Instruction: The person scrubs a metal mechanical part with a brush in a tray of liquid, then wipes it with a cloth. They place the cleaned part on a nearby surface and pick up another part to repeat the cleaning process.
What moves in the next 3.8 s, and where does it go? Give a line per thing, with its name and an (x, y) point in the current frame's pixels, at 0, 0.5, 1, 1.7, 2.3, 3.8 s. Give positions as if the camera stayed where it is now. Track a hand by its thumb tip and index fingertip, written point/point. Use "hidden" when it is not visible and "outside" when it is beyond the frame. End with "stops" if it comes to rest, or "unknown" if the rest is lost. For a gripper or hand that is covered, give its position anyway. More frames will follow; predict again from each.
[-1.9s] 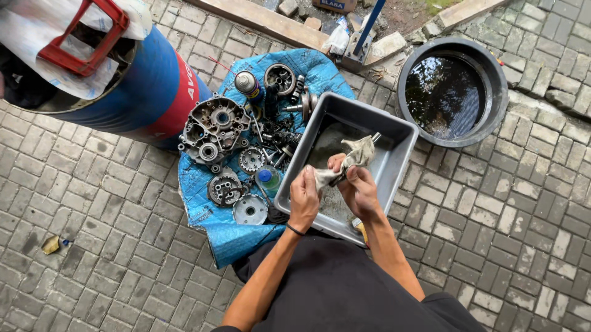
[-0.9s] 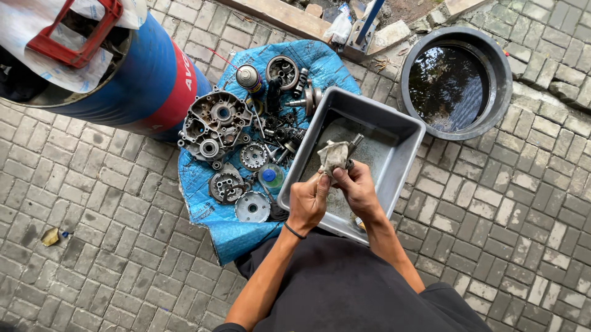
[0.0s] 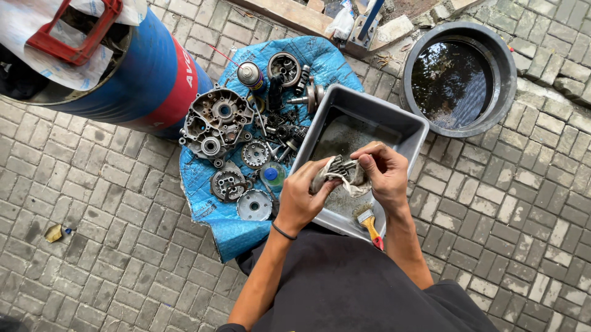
dirty white cloth: (344, 177) (339, 178) (304, 180) (338, 197) (316, 178) (307, 184)
steel gear shaft: (343, 167) (336, 163) (325, 169) (345, 183) (295, 158) (292, 173)
left hand: (341, 180)/(335, 159) (334, 173)/(330, 160) (284, 151)/(290, 147) (332, 170)/(350, 169) (272, 146)/(311, 141) (273, 159)/(308, 166)
right hand: (360, 155)/(354, 156) (350, 150)/(345, 154) (350, 161)/(345, 160) (342, 169)/(339, 170) (322, 179)/(320, 178) (318, 187)/(316, 195)

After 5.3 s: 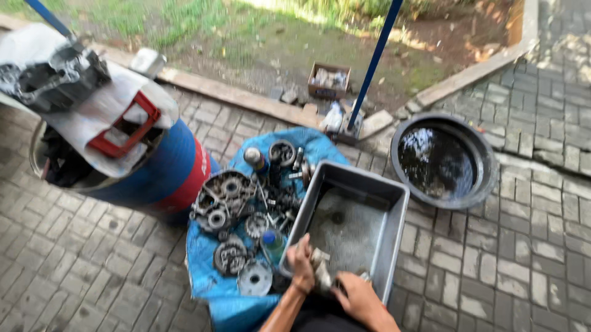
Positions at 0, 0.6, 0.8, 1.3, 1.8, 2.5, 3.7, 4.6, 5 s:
steel gear shaft: hidden (309, 260) (308, 261) (310, 264) (318, 272) (322, 269) (321, 264) (323, 262) (318, 263)
left hand: (307, 235)/(302, 256) (309, 249)/(303, 266) (305, 247)/(300, 263) (307, 250)/(311, 259) (327, 262)/(314, 270) (322, 256)/(322, 261) (333, 257)/(313, 271) (316, 241)/(310, 267) (316, 244)/(310, 266)
right hand: (332, 289)/(337, 286) (318, 287)/(327, 258) (306, 293)/(317, 259) (317, 284)/(322, 272) (325, 283)/(325, 290) (313, 278)/(321, 271) (324, 274)/(331, 275) (322, 270)/(329, 251) (318, 254)/(331, 270)

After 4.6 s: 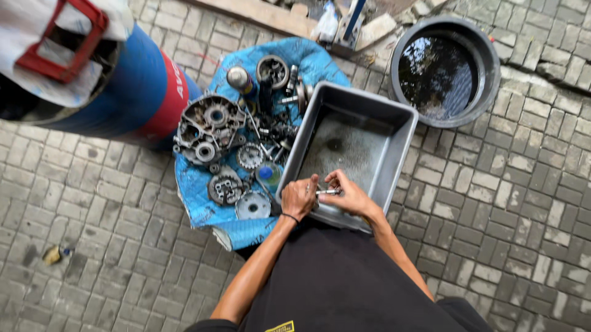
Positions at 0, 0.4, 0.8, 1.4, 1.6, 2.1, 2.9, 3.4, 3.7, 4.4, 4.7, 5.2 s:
dirty white cloth: (311, 196) (312, 197) (313, 197) (311, 196) (311, 190) (322, 174) (316, 192) (330, 198) (331, 194) (323, 196) (328, 195) (290, 196)
steel gear shaft: (322, 192) (317, 193) (321, 191) (322, 188) (333, 176) (323, 181) (325, 193) (340, 201) (341, 197) (335, 197) (338, 191) (303, 202)
left hand: (316, 172)/(309, 196) (316, 175)/(309, 196) (315, 175)/(309, 196) (307, 171)/(304, 191) (306, 172)/(302, 192) (310, 183)/(312, 167) (312, 179)/(308, 190) (327, 182)/(315, 196) (328, 184)/(321, 193) (322, 178)/(315, 187) (329, 188)/(330, 181) (278, 200)/(285, 194)
right hand: (322, 199)/(328, 180) (318, 185)/(330, 198) (322, 190)/(330, 200) (333, 178)/(335, 195) (348, 169)/(348, 191) (339, 174)/(338, 196) (326, 190)/(323, 194) (338, 204)/(336, 202) (339, 199)/(340, 200) (331, 197)/(330, 195) (338, 196)/(340, 185) (309, 203)/(306, 202)

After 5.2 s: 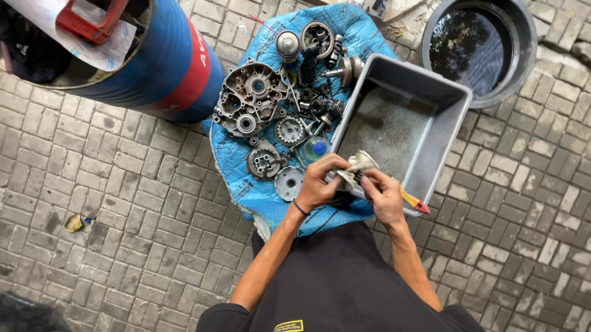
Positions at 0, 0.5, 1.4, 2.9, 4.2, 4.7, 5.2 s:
dirty white cloth: (356, 171) (228, 159) (79, 109) outside (135, 61) (267, 165) (344, 204)
steel gear shaft: (363, 177) (231, 169) (50, 82) outside outside hidden hidden
left hand: (341, 175)/(352, 168) (225, 154)/(238, 145) (81, 85)/(82, 92) outside (143, 45)/(164, 45) (247, 140)/(272, 144) (340, 199)/(343, 195)
right hand: (364, 179)/(360, 178) (250, 175)/(255, 160) (88, 103)/(93, 93) outside (147, 55)/(126, 30) (290, 172)/(283, 151) (350, 207)/(363, 179)

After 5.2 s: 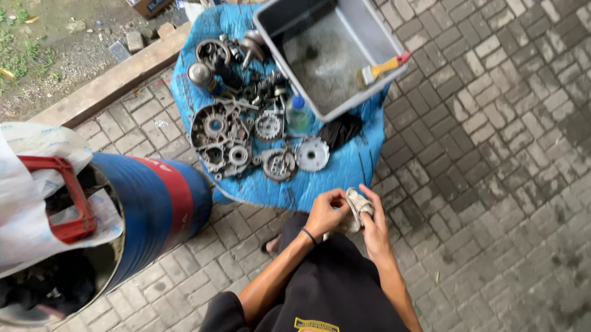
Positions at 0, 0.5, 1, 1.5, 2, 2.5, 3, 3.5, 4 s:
dirty white cloth: (356, 210) (426, 211) (437, 209) (407, 211) (406, 209) (443, 203) (446, 184) (442, 181) (425, 204)
dark metal gear with hub: hidden (380, 119) (380, 119) (380, 119) (357, 121) (440, 155) (408, 167) (407, 159) (407, 159)
left hand: (349, 206)/(351, 202) (356, 159)/(355, 152) (351, 145)/(349, 124) (351, 132)/(347, 120) (343, 134)/(337, 128) (437, 172)/(428, 156) (413, 170)/(397, 160) (420, 194)/(417, 176) (397, 218)/(399, 212)
right hand: (362, 211)/(362, 183) (416, 202)/(418, 191) (410, 211)/(401, 201) (386, 213)/(378, 206) (384, 213)/(377, 205) (415, 208)/(405, 199) (432, 176)/(430, 167) (438, 189)/(428, 179) (415, 210)/(412, 213)

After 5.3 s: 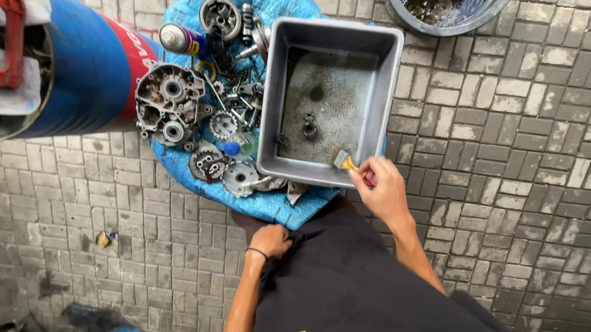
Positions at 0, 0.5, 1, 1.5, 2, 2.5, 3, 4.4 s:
yellow and red paintbrush: (350, 166) (353, 163) (348, 152) (346, 150) (324, 166) (311, 156) stops
plastic bottle with blue cap: (239, 146) (239, 146) (239, 146) (240, 151) (286, 133) (365, 139) (355, 156) (335, 134)
small dark gear: (283, 141) (283, 141) (283, 141) (283, 141) (289, 138) (295, 136) (302, 133) (301, 131)
left hand: (292, 243)/(284, 245) (307, 151)/(304, 155) (302, 147)/(303, 150) (254, 142)/(232, 139) (310, 139)/(280, 121) (305, 149)/(295, 128) (306, 136)/(302, 126) (305, 134)/(306, 126)
right hand: (350, 174)/(360, 175) (358, 176)/(365, 171) (349, 161)/(355, 157) (342, 155)/(348, 152) (322, 177)/(328, 149) (349, 150)/(371, 129) (350, 177)/(370, 156) (332, 158)/(347, 130)

